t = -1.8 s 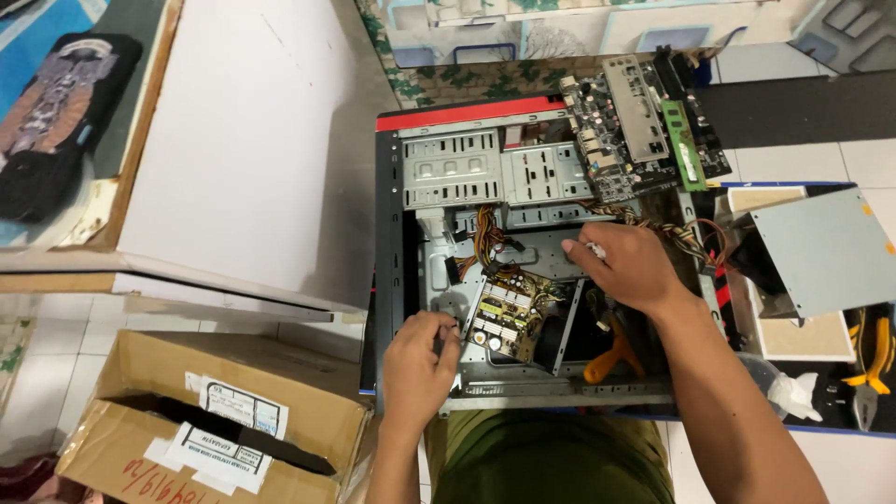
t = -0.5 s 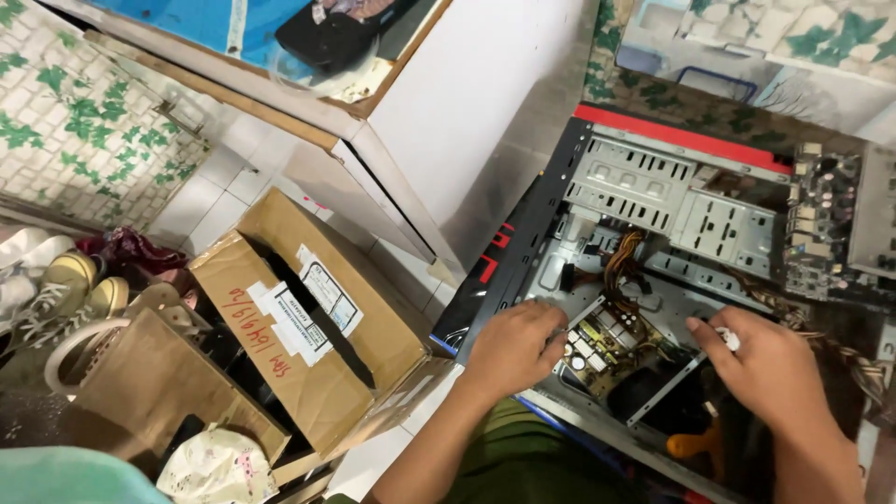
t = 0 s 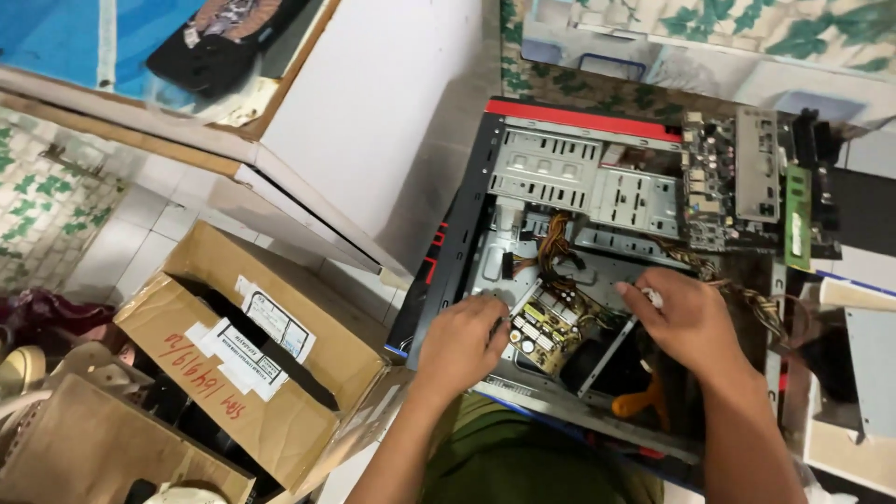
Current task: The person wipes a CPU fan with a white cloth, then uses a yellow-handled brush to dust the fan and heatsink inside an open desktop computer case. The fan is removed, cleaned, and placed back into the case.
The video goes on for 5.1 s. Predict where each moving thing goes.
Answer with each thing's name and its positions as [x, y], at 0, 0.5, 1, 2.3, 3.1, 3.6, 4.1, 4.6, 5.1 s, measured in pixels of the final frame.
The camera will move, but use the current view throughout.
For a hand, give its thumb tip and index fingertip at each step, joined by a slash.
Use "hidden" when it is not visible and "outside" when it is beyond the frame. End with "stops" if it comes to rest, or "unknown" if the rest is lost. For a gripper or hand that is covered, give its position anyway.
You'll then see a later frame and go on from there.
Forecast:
yellow-handled paintbrush: [647, 399] [647, 399] [647, 399] [647, 399] [647, 399] [647, 399] [647, 399] [618, 388] [619, 389]
small crumpled white cloth: [651, 297] [656, 297] [658, 297] [877, 484] hidden hidden hidden hidden hidden
left hand: [500, 326]/[501, 323] [508, 327]/[508, 318] [509, 328]/[509, 320] [523, 335]/[496, 346] [532, 339]/[521, 342] [618, 365]/[674, 343] [624, 364]/[669, 353] [644, 363]/[662, 352] [641, 362]/[661, 351]
right hand: [623, 289]/[644, 307] [629, 278]/[650, 304] [631, 280]/[651, 305] [837, 472]/[864, 448] [660, 490]/[658, 467] [650, 481]/[661, 453] unknown

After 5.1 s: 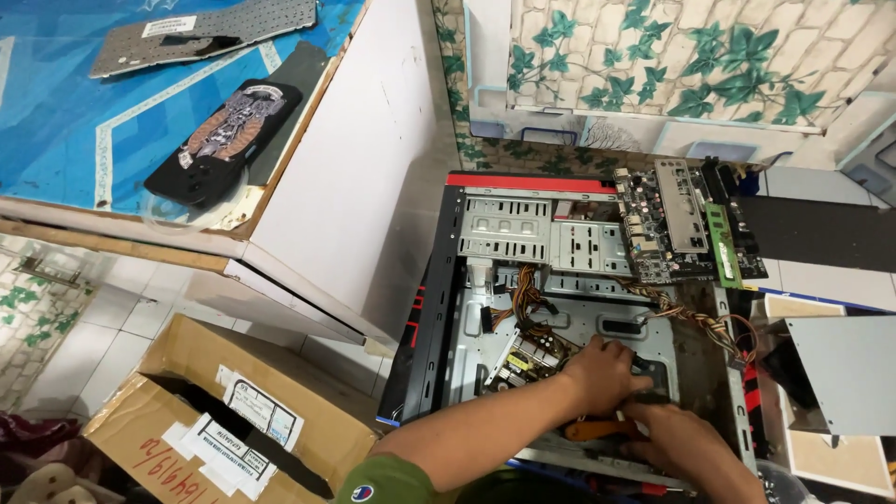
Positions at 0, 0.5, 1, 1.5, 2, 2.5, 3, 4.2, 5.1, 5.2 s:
black CPU fan with heatsink: hidden hidden [632, 373] [634, 350] [620, 308] [596, 289] [590, 283] [576, 274] [574, 292] [572, 297]
yellow-handled paintbrush: [610, 428] [615, 439] [637, 401] [700, 408] [777, 416] [739, 380] [667, 365] [677, 361] [707, 421] [703, 428]
left hand: [625, 398]/[641, 385] [621, 404]/[642, 387] [628, 409]/[647, 372] [631, 379]/[649, 340] [611, 355]/[613, 296] [566, 292]/[593, 277] [556, 273]/[594, 279] [532, 265]/[594, 281] [531, 294]/[609, 297] [530, 299]/[613, 305]
right hand: [627, 451]/[620, 423] [632, 446]/[626, 430] [632, 419]/[638, 403] [671, 418]/[684, 412] [808, 440]/[801, 425] [758, 421]/[748, 410] [662, 384]/[667, 398] [670, 395]/[671, 384] [712, 446]/[709, 440] [715, 456]/[710, 448]

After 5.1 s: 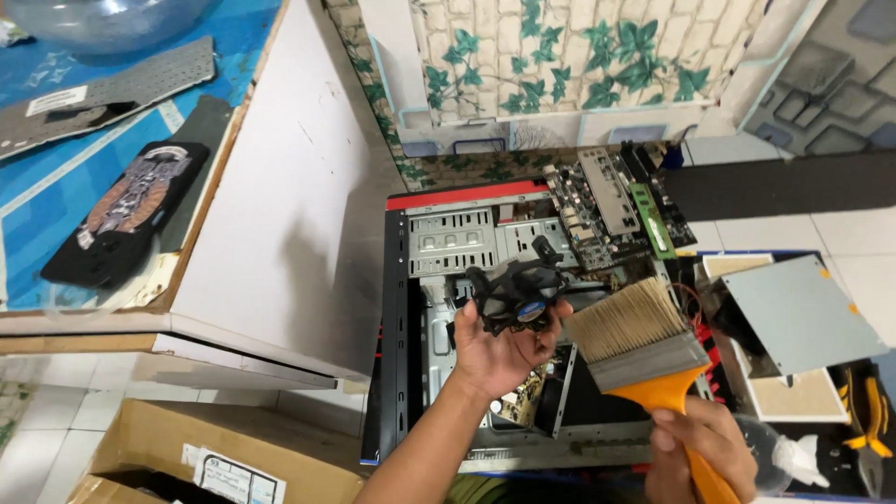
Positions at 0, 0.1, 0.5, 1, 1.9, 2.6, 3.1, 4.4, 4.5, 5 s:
black CPU fan with heatsink: [519, 293] [519, 298] [524, 298] [539, 290] [516, 283] [513, 281] [513, 283] [525, 287] [533, 290] [541, 290]
yellow-handled paintbrush: [661, 392] [661, 395] [656, 397] [644, 398] [621, 377] [608, 373] [617, 362] [663, 336] stops
small crumpled white cloth: hidden hidden hidden hidden hidden [637, 377] [649, 371] [636, 365] [618, 370] [589, 381]
left hand: [475, 305]/[550, 291] [474, 310]/[555, 298] [480, 315]/[557, 293] [504, 311]/[553, 280] [471, 293]/[554, 299] [469, 289]/[546, 285] [469, 288]/[548, 288] [484, 288]/[559, 302] [489, 290]/[560, 299] [499, 292]/[565, 289]
right hand: [666, 417]/[661, 411] [670, 425]/[664, 419] [667, 434]/[662, 424] [646, 436]/[639, 423] [610, 377]/[606, 373] [613, 366]/[617, 357] [630, 358]/[644, 334] [608, 347]/[615, 317] [590, 353]/[599, 318] [558, 370]/[572, 320]

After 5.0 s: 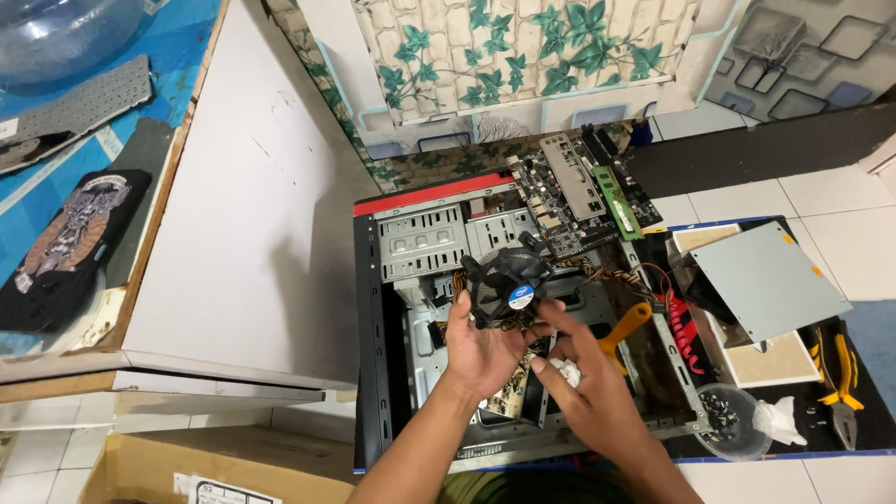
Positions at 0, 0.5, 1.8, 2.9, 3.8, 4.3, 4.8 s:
left hand: [467, 292]/[534, 282] [474, 296]/[544, 292] [470, 294]/[540, 291] [471, 293]/[535, 287] [468, 293]/[540, 288] [468, 293]/[539, 290] [480, 308]/[537, 287]
right hand: [534, 364]/[544, 311] [539, 361]/[563, 298] [549, 356]/[562, 311] [544, 359]/[547, 323] [541, 360]/[555, 298] [539, 362]/[549, 312] [531, 368]/[538, 313]

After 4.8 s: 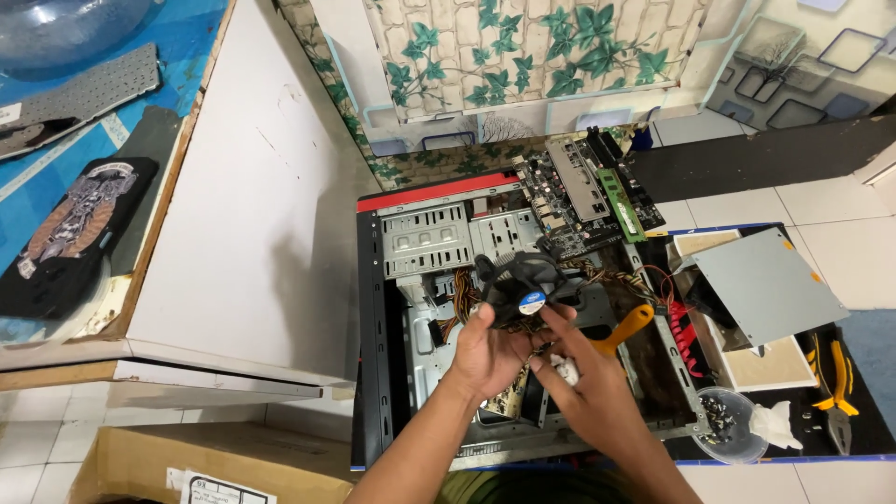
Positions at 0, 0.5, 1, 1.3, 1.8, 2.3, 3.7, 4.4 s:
yellow-handled paintbrush: [620, 332] [620, 332] [620, 332] [620, 332] [620, 332] [620, 332] [620, 332] [584, 327]
small crumpled white cloth: [564, 370] [571, 366] [569, 368] [573, 366] [560, 369] [559, 375] [621, 348] hidden
left hand: [488, 305]/[544, 286] [474, 293]/[538, 287] [471, 291]/[547, 283] [484, 295]/[543, 288] [493, 302]/[540, 288] [494, 306]/[542, 291] [484, 294]/[536, 284] [484, 288]/[536, 283]
right hand: [536, 366]/[544, 312] [542, 362]/[561, 305] [540, 362]/[544, 318] [542, 361]/[549, 316] [533, 369]/[541, 311] [531, 374]/[540, 313] [598, 344]/[598, 333] [592, 343]/[626, 337]

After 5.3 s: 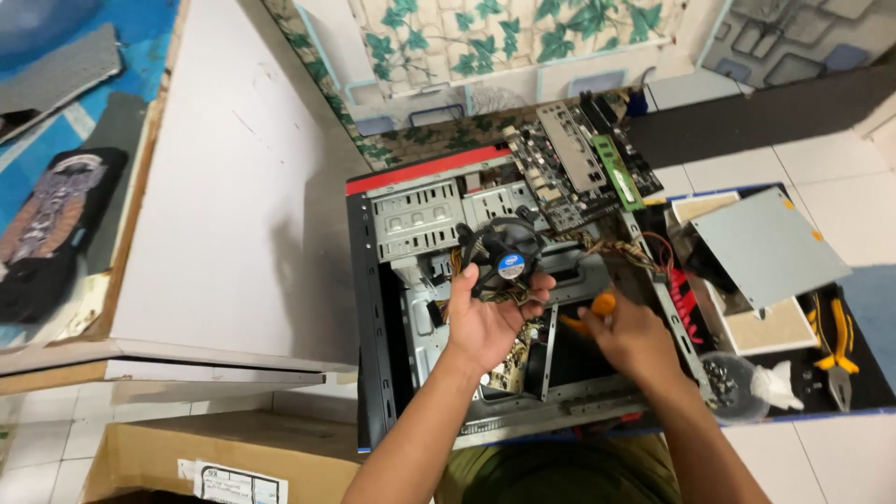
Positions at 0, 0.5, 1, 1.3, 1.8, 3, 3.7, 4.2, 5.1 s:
black CPU fan with heatsink: [503, 255] [519, 262] [501, 260] [506, 264] [504, 261] [506, 260] [506, 267] [511, 266] [481, 242]
yellow-handled paintbrush: [589, 315] [669, 276] [514, 307] [487, 308] [487, 312] [548, 295] [484, 309] [506, 302] [482, 354]
left hand: [467, 266]/[526, 260] [486, 265]/[545, 268] [480, 265]/[519, 255] [487, 267]/[524, 252] [480, 269]/[525, 250] [477, 269]/[524, 264] [487, 271]/[526, 258] [488, 271]/[524, 254] [447, 257]/[515, 260]
right hand: [581, 311]/[601, 310] [783, 311]/[767, 302] [621, 306]/[618, 297] [591, 314]/[588, 301] [588, 309]/[586, 296] [659, 320]/[665, 311] [597, 327]/[596, 318] [605, 324]/[606, 310] [588, 377]/[591, 376]

